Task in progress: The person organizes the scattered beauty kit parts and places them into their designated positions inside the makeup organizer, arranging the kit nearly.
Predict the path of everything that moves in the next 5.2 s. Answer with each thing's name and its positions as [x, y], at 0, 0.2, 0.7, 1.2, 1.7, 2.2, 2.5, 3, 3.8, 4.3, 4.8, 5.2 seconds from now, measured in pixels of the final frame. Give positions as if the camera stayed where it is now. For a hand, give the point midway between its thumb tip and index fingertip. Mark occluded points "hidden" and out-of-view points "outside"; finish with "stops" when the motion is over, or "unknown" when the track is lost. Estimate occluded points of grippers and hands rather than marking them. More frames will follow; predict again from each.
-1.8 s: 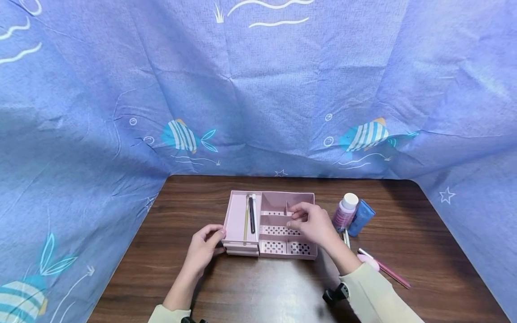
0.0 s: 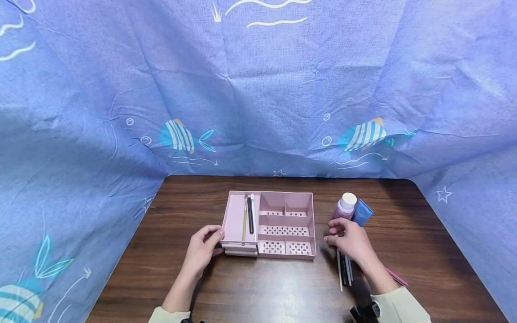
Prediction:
black makeup brush with pale tip: [343, 264] [343, 264] [343, 264] [343, 264] [335, 259] [333, 259] [333, 256] [331, 252] [328, 246] [321, 238] [309, 231] [296, 225]
right hand: [329, 234] [333, 238] [340, 249] [341, 252] [338, 253] [338, 253] [338, 251] [336, 244] [333, 238] [326, 230] [312, 222] [299, 217]

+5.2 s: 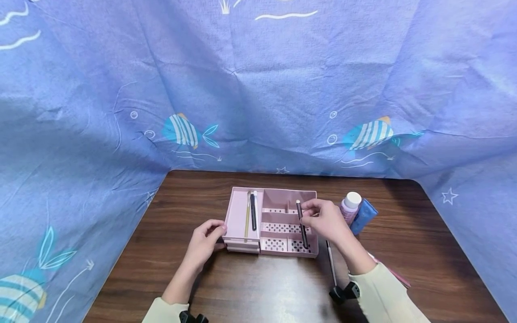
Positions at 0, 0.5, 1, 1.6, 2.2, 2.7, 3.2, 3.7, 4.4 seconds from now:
black makeup brush with pale tip: [302, 224] [285, 218] [269, 213] [254, 211] [243, 213] stops
right hand: [303, 215] [286, 210] [269, 205] [254, 203] [244, 205] [244, 205] [245, 205] [249, 208] [260, 217]

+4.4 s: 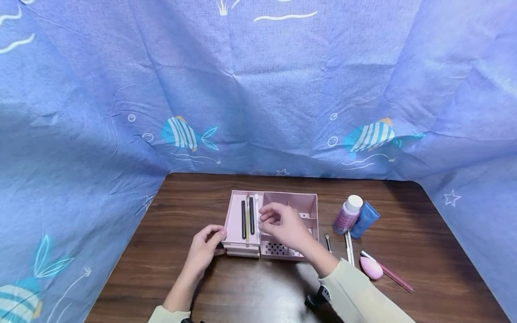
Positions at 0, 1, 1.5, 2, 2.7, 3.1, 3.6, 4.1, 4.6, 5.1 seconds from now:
pale pink makeup brush with brown bristles: [329, 245] [329, 245] [329, 245] [343, 267] [342, 271] [343, 274] [337, 273] [328, 267] [323, 255] [315, 240]
right hand: [260, 221] [320, 231] [331, 247] [332, 251] [331, 251] [332, 252] [332, 252] [333, 247] [334, 235] [324, 221]

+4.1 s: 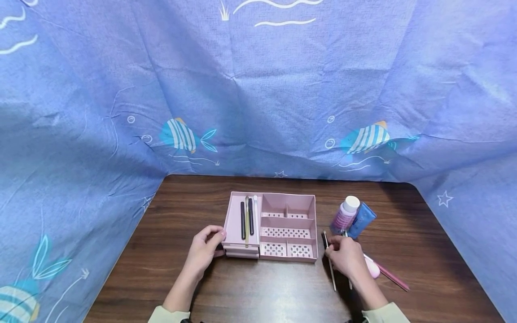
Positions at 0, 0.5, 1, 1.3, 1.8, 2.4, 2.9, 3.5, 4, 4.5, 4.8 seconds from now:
pale pink makeup brush with brown bristles: [330, 260] [328, 248] [321, 234] [316, 228] [305, 223] [287, 217] [270, 213] [252, 211] [242, 214] [240, 218] [239, 218]
right hand: [331, 247] [331, 235] [322, 221] [318, 215] [307, 211] [287, 206] [269, 202] [251, 200] [243, 204] [241, 204] [239, 207]

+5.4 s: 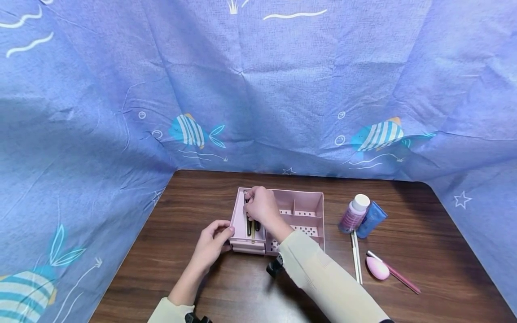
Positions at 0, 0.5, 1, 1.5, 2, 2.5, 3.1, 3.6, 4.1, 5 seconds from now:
right hand: [247, 204] [245, 205] [248, 207] [258, 212] [272, 219] [290, 222] [311, 227] [324, 230] [340, 238] [347, 244]

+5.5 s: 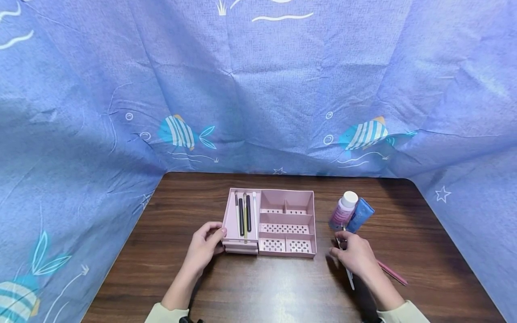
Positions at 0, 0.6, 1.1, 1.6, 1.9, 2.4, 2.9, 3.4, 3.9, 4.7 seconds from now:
white makeup brush: [345, 263] [341, 261] [339, 262] [338, 262] [338, 260] [335, 254] [332, 247] [321, 240] [311, 234] [289, 223]
right hand: [335, 245] [333, 249] [332, 254] [333, 253] [333, 250] [332, 242] [330, 234] [321, 226] [309, 220] [287, 210]

